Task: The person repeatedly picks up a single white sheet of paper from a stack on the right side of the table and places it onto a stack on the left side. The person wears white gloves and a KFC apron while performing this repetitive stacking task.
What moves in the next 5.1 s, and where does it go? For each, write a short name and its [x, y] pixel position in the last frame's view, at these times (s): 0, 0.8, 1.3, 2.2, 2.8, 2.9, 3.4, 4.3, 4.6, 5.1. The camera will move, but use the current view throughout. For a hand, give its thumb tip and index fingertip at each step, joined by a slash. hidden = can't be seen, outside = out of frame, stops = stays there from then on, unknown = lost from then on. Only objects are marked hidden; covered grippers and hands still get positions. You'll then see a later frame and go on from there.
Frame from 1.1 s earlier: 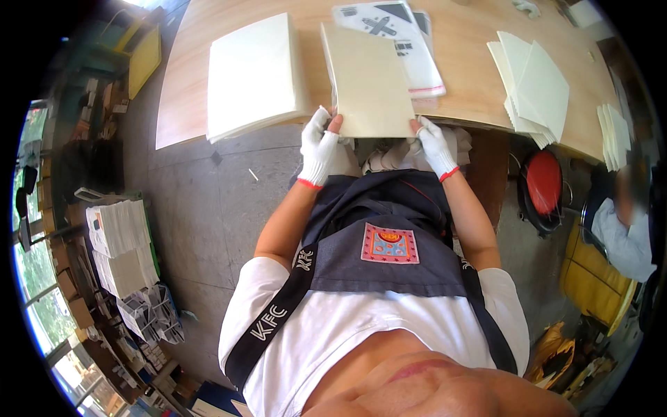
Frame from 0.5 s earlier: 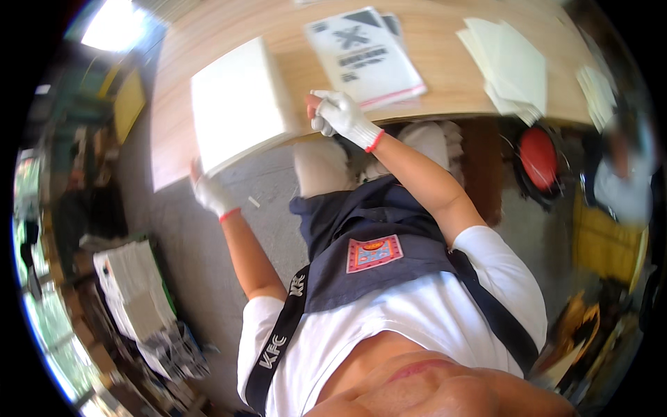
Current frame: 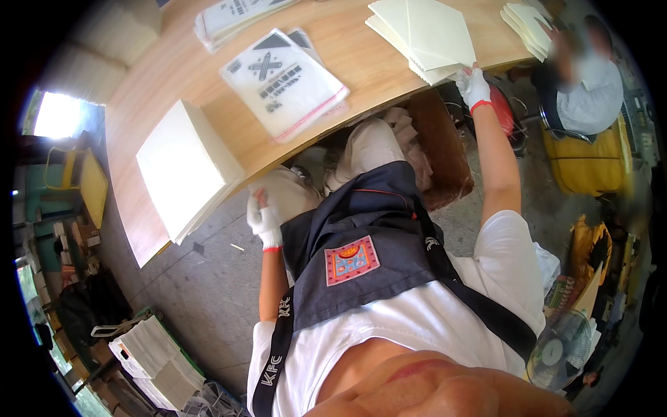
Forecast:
cream paper sheet set: [436, 31] [374, 122] [346, 125] [313, 127] [285, 102] [283, 101] [283, 115] [269, 127] [175, 170] [176, 169]
printed clear plastic sleeve: [283, 83] [274, 85] [275, 80] [280, 88] [290, 106] [288, 105] [289, 121] [269, 127] [175, 170] [176, 169]
left hand: [260, 196]/[261, 188] [268, 129]/[269, 119] [262, 124]/[268, 113] [327, 151]/[325, 145] [297, 166]/[301, 165] [294, 167]/[300, 166] [277, 181]/[277, 176] [262, 179]/[262, 178] [163, 231]/[157, 221] [175, 231]/[155, 227]
right hand: [474, 65]/[464, 67] [438, 106]/[427, 97] [402, 129]/[395, 121] [362, 147]/[356, 142] [313, 162]/[311, 155] [305, 167]/[304, 159] [417, 146]/[418, 138] [330, 135]/[326, 137] [220, 162]/[236, 163] [229, 149]/[225, 129]

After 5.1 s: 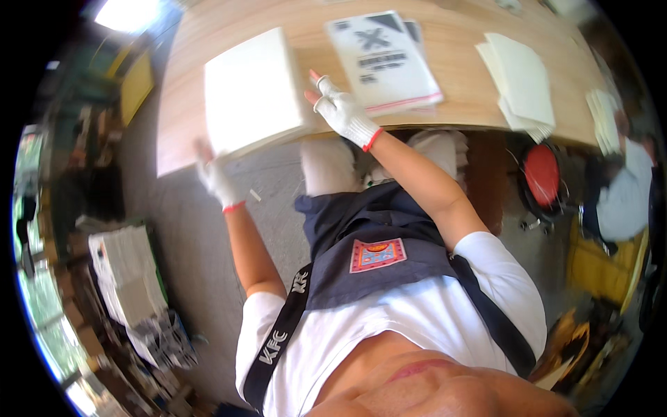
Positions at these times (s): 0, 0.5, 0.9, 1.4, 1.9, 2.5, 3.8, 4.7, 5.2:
cream paper sheet set: [520, 78] [521, 80] [512, 93] [442, 141] [430, 129] [420, 134] [378, 90] [369, 97] [242, 94]
printed clear plastic sleeve: [382, 63] [382, 63] [382, 63] [385, 59] [391, 55] [382, 61] [382, 98] [371, 96] [236, 97]
left hand: [217, 153]/[198, 141] [346, 147]/[354, 134] [360, 109]/[363, 93] [348, 97]/[352, 91] [357, 96]/[368, 86] [382, 124]/[395, 121] [337, 151]/[339, 140] [346, 135]/[345, 133] [221, 141]/[209, 133]
right hand: [313, 98]/[314, 78] [523, 116]/[511, 118] [513, 128]/[505, 132] [491, 152]/[482, 142] [465, 158]/[460, 149] [452, 168]/[445, 161] [474, 184]/[480, 180] [417, 131]/[412, 135] [300, 98]/[305, 108]

